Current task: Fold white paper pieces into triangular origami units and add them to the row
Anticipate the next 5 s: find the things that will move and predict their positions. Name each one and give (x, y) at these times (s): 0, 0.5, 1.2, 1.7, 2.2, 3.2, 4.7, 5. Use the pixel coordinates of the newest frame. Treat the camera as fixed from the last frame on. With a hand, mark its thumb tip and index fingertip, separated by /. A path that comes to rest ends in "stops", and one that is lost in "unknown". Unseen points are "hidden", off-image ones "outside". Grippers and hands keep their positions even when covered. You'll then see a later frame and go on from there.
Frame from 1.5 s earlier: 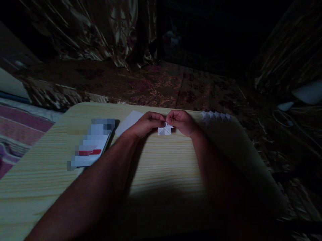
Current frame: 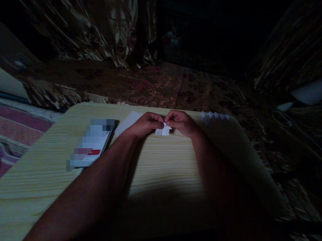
folded white origami paper: (164, 130) (165, 130) (165, 129) (165, 129) (166, 129) (165, 124) stops
left hand: (165, 127)/(163, 127) (166, 127)/(164, 127) (165, 127)/(163, 127) (166, 126)/(164, 127) (167, 125)/(163, 127) (166, 121)/(164, 121) (165, 120)/(162, 120) (164, 119)/(162, 120)

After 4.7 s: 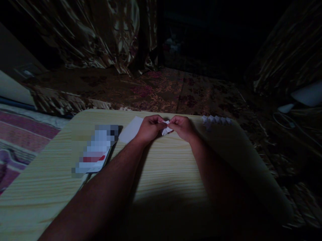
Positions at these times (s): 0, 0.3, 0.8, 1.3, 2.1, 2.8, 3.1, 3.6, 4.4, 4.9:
folded white origami paper: (167, 128) (167, 128) (167, 126) (168, 123) (166, 120) (164, 119) (163, 119) (164, 119) (167, 119) (167, 121)
left hand: (167, 125)/(165, 125) (167, 124)/(165, 125) (168, 126)/(165, 127) (170, 128)/(168, 126) (170, 124)/(167, 122) (169, 125)/(168, 121) (169, 124)/(168, 121) (168, 123)/(167, 121) (169, 123)/(165, 125) (164, 120)/(162, 117)

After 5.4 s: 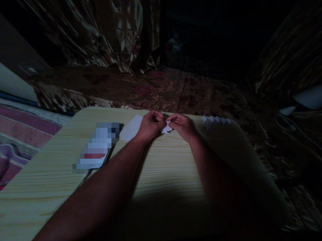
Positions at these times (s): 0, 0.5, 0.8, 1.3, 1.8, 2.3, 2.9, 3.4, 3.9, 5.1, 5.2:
folded white origami paper: (167, 127) (165, 126) (165, 121) (164, 117) stops
left hand: (167, 123)/(163, 118) (165, 119)/(162, 117) (168, 119)/(163, 113) (168, 121)/(165, 121) (169, 121)/(166, 124) (167, 121)/(165, 123) (166, 121)/(164, 124) (165, 118)/(162, 122) (165, 118)/(162, 123) (167, 119)/(165, 122) (167, 119)/(165, 122)
right hand: (169, 124)/(168, 121) (167, 125)/(167, 121) (170, 121)/(169, 118) (171, 120)/(170, 118) (169, 120)/(171, 120) (169, 120)/(170, 122) (168, 122)/(167, 125) (169, 117)/(169, 121) (168, 120)/(169, 122) stops

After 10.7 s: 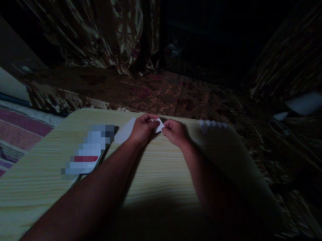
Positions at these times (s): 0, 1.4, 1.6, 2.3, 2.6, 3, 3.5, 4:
folded white origami paper: (158, 125) (158, 132) (160, 133) (162, 135) stops
left hand: (161, 123)/(159, 119) (162, 127)/(157, 129) (162, 128)/(158, 130) (164, 131)/(162, 132) (164, 131)/(162, 132) (164, 132)/(161, 133) (164, 131)/(160, 133) (167, 131)/(163, 132)

